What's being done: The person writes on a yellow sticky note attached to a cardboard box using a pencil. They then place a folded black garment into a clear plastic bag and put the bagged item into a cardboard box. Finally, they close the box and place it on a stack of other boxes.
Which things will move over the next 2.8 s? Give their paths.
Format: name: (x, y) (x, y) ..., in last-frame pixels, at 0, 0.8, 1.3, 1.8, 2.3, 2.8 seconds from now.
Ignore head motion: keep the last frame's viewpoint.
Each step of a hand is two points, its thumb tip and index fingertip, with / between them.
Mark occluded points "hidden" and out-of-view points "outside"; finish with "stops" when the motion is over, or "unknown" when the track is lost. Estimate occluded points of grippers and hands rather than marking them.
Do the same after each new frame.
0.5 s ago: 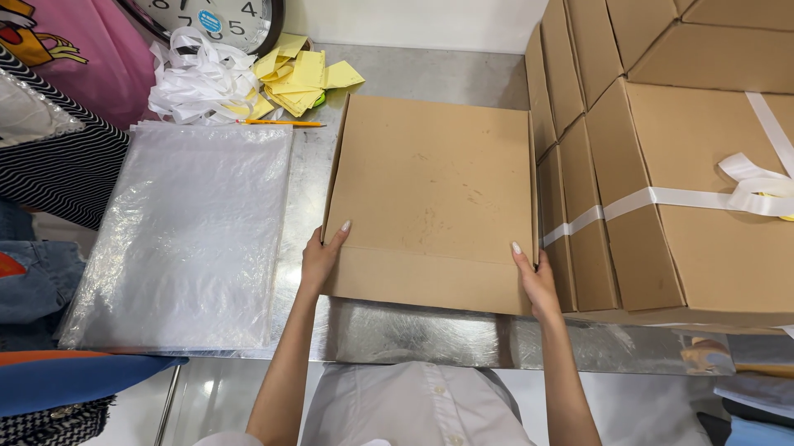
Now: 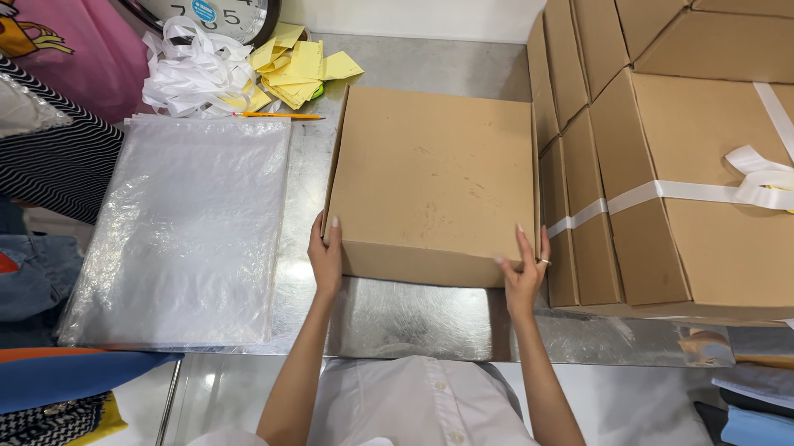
flat brown cardboard box: (434, 183) (432, 178) (416, 192) stops
left hand: (336, 214)/(324, 211) (339, 199)/(338, 211) (320, 228)/(319, 232) (321, 223)/(305, 229) (321, 236)/(305, 231) (337, 193)/(324, 164)
right hand: (496, 253)/(519, 229) (530, 223)/(527, 235) (515, 243)/(512, 247) (448, 198)/(456, 178) (402, 205)/(398, 188) (406, 205)/(400, 191)

